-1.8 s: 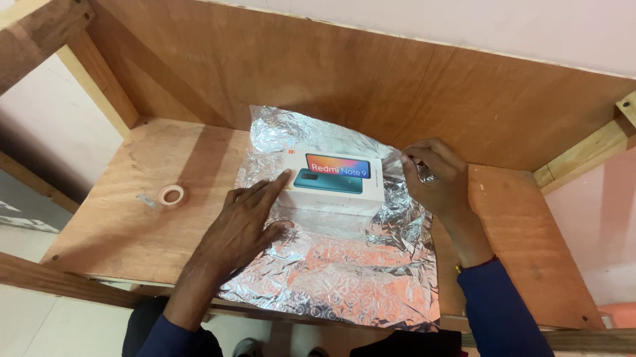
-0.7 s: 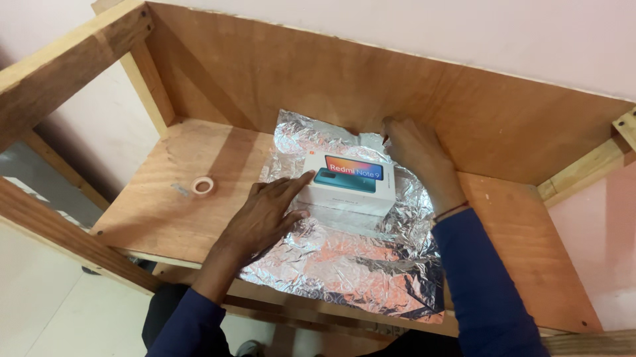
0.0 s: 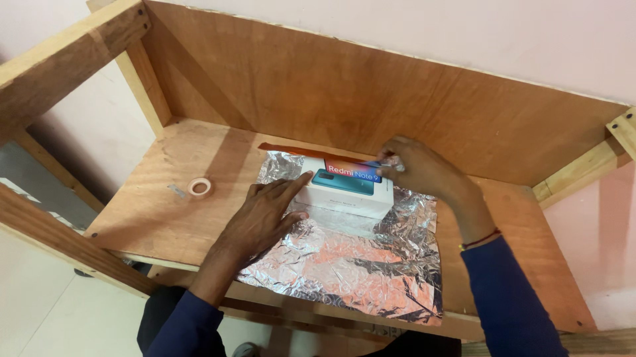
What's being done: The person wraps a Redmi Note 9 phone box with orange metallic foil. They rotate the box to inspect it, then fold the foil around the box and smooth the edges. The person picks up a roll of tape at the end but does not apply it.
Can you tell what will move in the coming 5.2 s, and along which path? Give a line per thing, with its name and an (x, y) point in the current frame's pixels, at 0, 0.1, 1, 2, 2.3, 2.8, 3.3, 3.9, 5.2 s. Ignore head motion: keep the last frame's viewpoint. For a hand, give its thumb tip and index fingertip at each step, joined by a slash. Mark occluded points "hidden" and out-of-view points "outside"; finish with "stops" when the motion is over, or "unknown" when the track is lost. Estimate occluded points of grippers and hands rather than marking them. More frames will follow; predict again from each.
orange and silver metallic foil sheet: (343, 233) (343, 233) (337, 225) (341, 217) (341, 202) (346, 187) (341, 182) (345, 177) (350, 182)
white Redmi Note 9 phone box: (346, 184) (346, 184) (346, 184) (344, 192) (339, 191) (375, 187) (363, 179) (362, 166) hidden
left hand: (307, 216)/(307, 171) (308, 216)/(308, 171) (345, 311)/(355, 282) (335, 270)/(337, 252) (331, 234)/(335, 218) (348, 174)/(352, 174) (332, 220)/(341, 205) (359, 213)/(354, 168) (360, 162)/(351, 162)
right hand: (379, 172)/(384, 160) (369, 170)/(370, 155) (359, 161)/(356, 158) (366, 140)/(362, 137) (362, 132)/(358, 130) (362, 140)/(361, 128) (384, 142)/(385, 132) (384, 155)/(383, 147) (378, 136)/(384, 130)

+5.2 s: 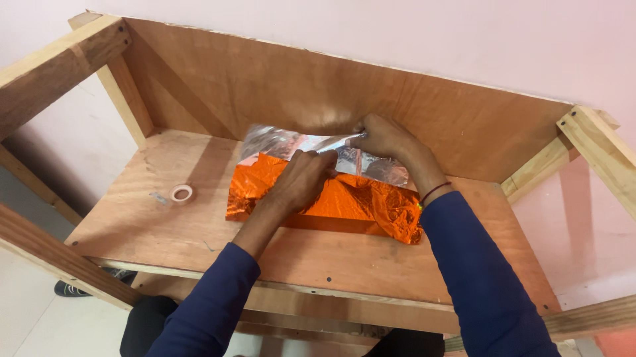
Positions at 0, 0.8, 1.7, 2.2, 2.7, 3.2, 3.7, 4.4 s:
left hand: (334, 168)/(325, 168) (323, 171)/(328, 164) (323, 173)/(330, 163) (316, 175)/(325, 161) (322, 171)/(324, 165) (244, 146)/(236, 148) (252, 164)/(245, 148) (240, 137)/(240, 123)
right hand: (351, 145)/(357, 138) (354, 152)/(357, 147) (413, 233)/(406, 221) (415, 210)/(415, 214) (318, 217)/(326, 188) (322, 227)/(331, 189) (321, 232)/(330, 188) (332, 232)/(328, 190)

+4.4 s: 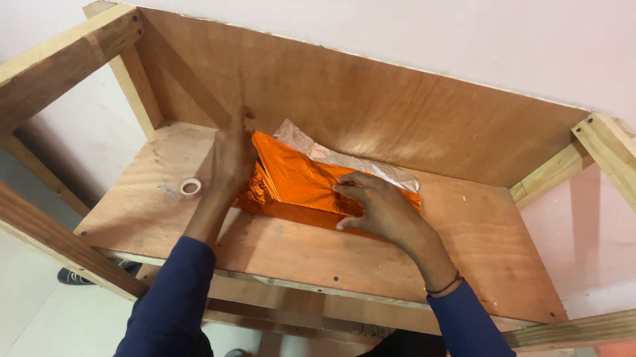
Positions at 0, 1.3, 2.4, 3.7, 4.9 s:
left hand: (249, 130)/(250, 116) (327, 224)/(320, 195) (324, 228)/(328, 186) (330, 229)/(326, 178) (345, 217)/(339, 171)
right hand: (339, 230)/(336, 187) (350, 163)/(362, 154) (353, 156)/(346, 151) (345, 159)/(347, 142) (352, 148)/(355, 147)

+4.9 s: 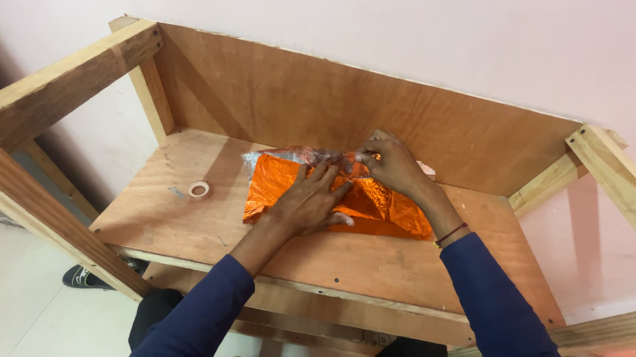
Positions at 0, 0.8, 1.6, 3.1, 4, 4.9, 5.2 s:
orange and silver metallic foil sheet: (340, 193) (340, 191) (340, 190) (333, 204) (336, 208) stops
left hand: (353, 224)/(348, 180) (349, 221)/(335, 192) (348, 225)/(333, 190) (330, 245)/(330, 195) (337, 244)/(328, 194) (336, 245)/(324, 200) (335, 244)/(335, 187)
right hand: (360, 158)/(363, 157) (359, 154)/(360, 150) (366, 182)/(371, 171) (339, 184)/(348, 165) (346, 190)/(358, 187) (353, 166)/(349, 160) (351, 183)/(350, 174)

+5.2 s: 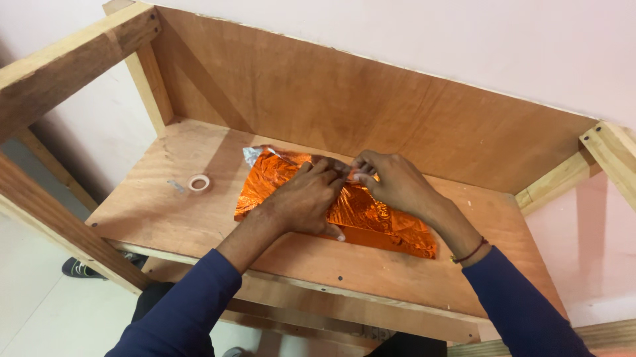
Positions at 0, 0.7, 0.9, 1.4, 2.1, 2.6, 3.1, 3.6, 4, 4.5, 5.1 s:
left hand: (339, 240)/(340, 182) (339, 242)/(336, 189) (339, 242)/(338, 183) (337, 243)/(350, 171) (339, 243)/(356, 152) (344, 243)/(346, 148) (347, 246)/(341, 147) (311, 197)/(323, 180) (331, 205)/(331, 200) (334, 212)/(333, 205) (313, 226)/(324, 217)
right hand: (357, 177)/(357, 168) (382, 190)/(385, 182) (385, 196)/(384, 188) (392, 213)/(380, 195) (352, 201)/(349, 197) (345, 244)/(351, 205) (354, 240)/(349, 205) (356, 237)/(352, 197) (355, 236)/(358, 164) (357, 238)/(356, 200) (357, 242)/(361, 196)

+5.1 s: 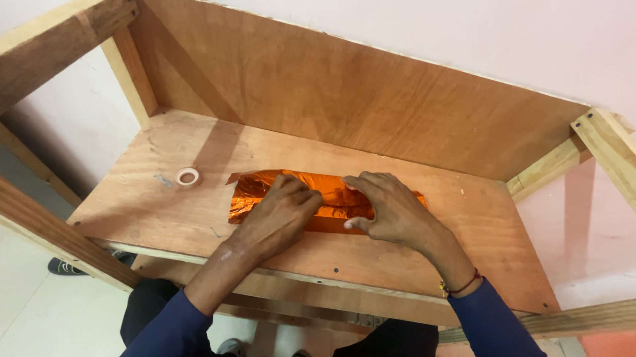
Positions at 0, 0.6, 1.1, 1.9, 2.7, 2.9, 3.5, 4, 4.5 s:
left hand: (301, 215)/(311, 205) (325, 225)/(330, 190) (317, 220)/(329, 195) stops
right hand: (346, 230)/(350, 183) (347, 227)/(345, 205) (347, 229)/(349, 196) (434, 221)/(431, 210) (388, 261)/(387, 242) (383, 258)/(383, 236) (394, 241)/(399, 211) (443, 213)/(433, 202) (414, 186)/(407, 176)

